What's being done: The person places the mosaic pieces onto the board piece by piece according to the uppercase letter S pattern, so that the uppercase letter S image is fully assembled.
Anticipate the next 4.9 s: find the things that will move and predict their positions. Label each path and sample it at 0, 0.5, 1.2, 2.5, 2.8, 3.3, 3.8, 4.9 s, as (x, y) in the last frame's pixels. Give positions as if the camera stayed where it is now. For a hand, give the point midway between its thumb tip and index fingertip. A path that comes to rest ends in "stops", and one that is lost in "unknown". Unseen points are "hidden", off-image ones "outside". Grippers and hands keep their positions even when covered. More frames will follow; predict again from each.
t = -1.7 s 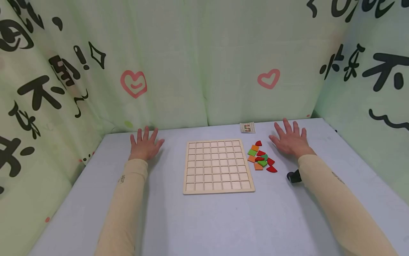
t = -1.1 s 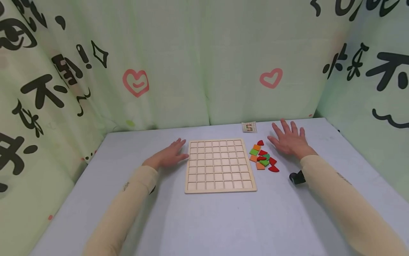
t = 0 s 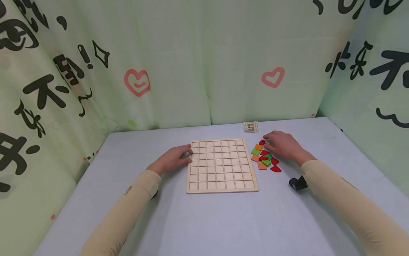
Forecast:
red quarter-circle mosaic piece: (262, 143) (262, 142) (262, 143) (223, 148) (219, 149) (214, 150) (210, 150) (210, 150)
right hand: (268, 143) (266, 144) (266, 144) (229, 147) (225, 148) (220, 149) (216, 149) (216, 150)

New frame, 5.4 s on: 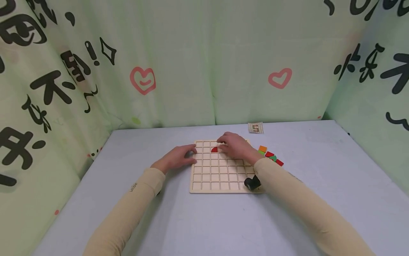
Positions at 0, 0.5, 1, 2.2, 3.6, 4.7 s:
orange square mosaic piece: (263, 149) hidden hidden (261, 148) (261, 148) (237, 146)
right hand: (224, 145) (238, 142) (256, 143) (264, 147) (264, 147) (241, 145)

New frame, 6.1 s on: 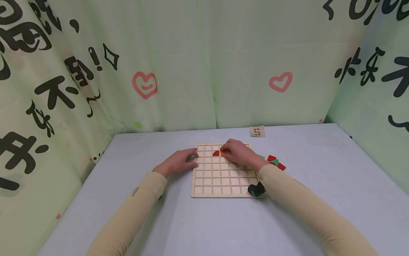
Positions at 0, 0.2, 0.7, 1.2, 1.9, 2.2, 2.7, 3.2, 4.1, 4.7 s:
red quarter-circle mosaic piece: (272, 158) (272, 158) (272, 158) (272, 158) (271, 158) (270, 158) (270, 157) (268, 153) (268, 152) (266, 150)
right hand: (227, 152) (227, 152) (227, 152) (228, 151) (248, 147) (259, 148) (270, 156) (268, 153) stops

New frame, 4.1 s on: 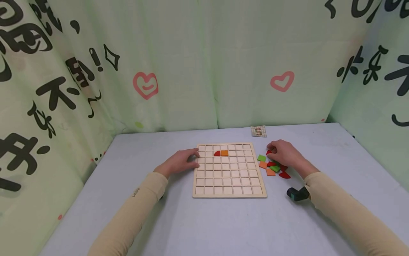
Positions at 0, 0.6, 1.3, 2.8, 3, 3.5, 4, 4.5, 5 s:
red quarter-circle mosaic piece: (269, 151) (267, 150) (244, 149) (232, 152) stops
right hand: (271, 152) (268, 151) (247, 150) (236, 152) (236, 152) (235, 152) (236, 152) (249, 151) (266, 155)

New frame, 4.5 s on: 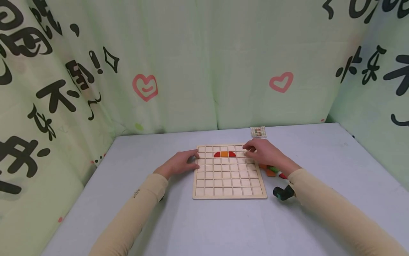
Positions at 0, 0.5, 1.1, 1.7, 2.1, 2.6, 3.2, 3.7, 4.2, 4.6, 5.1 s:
light green square mosaic piece: (261, 159) (261, 159) (261, 159) (261, 159) (261, 158) (261, 157) (260, 157) (259, 153) (243, 154) (227, 156) (220, 160)
right hand: (249, 151) (266, 156) (265, 159) (265, 157) (265, 157) (264, 156) (263, 157) (262, 153) (246, 153) (232, 156) (224, 160)

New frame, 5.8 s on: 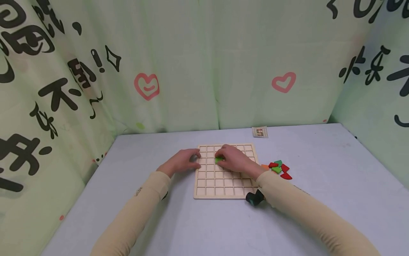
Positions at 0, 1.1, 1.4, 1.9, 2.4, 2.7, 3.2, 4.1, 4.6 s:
right hand: (222, 159) (230, 157) (251, 156) (279, 159) (275, 161) stops

